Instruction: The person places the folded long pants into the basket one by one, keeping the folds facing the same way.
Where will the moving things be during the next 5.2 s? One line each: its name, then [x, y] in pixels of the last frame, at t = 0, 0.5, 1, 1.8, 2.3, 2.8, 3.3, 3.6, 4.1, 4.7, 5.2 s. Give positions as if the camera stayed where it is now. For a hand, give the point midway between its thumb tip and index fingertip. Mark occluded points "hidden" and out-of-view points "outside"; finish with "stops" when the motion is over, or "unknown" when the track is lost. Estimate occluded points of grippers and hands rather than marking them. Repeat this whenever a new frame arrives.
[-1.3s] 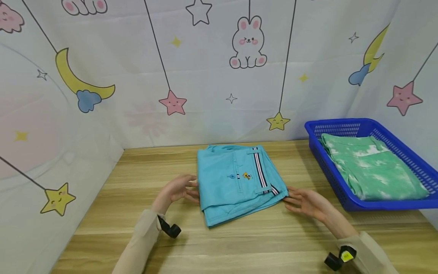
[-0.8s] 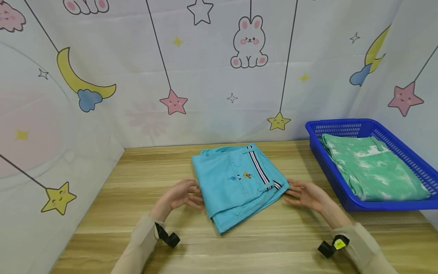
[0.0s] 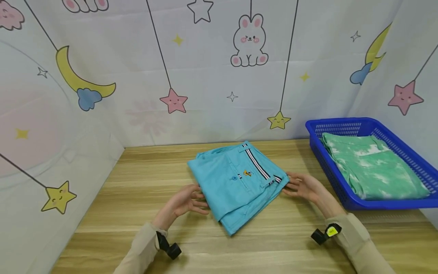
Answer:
left hand: [198, 185] [201, 189] [202, 191] [194, 186] [186, 179] [180, 169] [177, 163] [179, 161] [183, 160] [185, 161] [186, 164]
right hand: [283, 173] [283, 169] [283, 167] [286, 173] [284, 183] [283, 189] [279, 197] [275, 201] [269, 203] [264, 202] [264, 201]

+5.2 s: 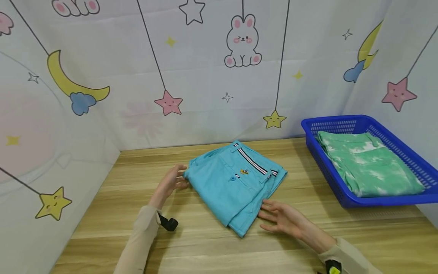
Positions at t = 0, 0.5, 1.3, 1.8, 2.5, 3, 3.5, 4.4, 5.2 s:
left hand: [182, 166] [180, 170] [181, 178] [185, 181] [191, 188] [193, 190] [188, 187] [187, 178] [191, 178]
right hand: [261, 201] [264, 198] [271, 191] [276, 184] [282, 175] [284, 174] [287, 174] [287, 177] [285, 178]

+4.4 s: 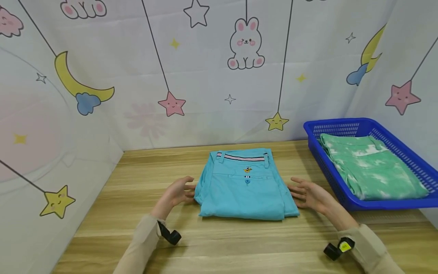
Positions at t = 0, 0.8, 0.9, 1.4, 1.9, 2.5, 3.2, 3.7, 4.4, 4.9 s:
folded light blue pants: [245, 184] [245, 184] [245, 184] [246, 186] [248, 190] [248, 191] [251, 193] [253, 195] stops
left hand: [190, 179] [193, 179] [194, 179] [197, 180] [201, 180] [203, 180] [204, 184] stops

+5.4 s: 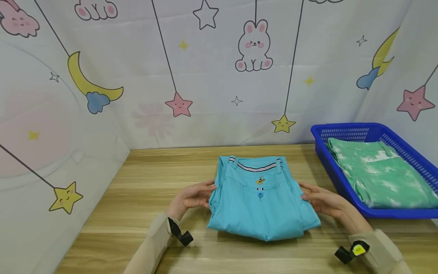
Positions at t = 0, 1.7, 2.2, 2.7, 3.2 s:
folded light blue pants: [261, 197] [281, 187] [294, 185] [308, 183] [321, 180]
left hand: [214, 183] [230, 172] [239, 168] [250, 164] [259, 162]
right hand: [294, 187] [317, 177] [333, 173] [347, 171] [359, 168]

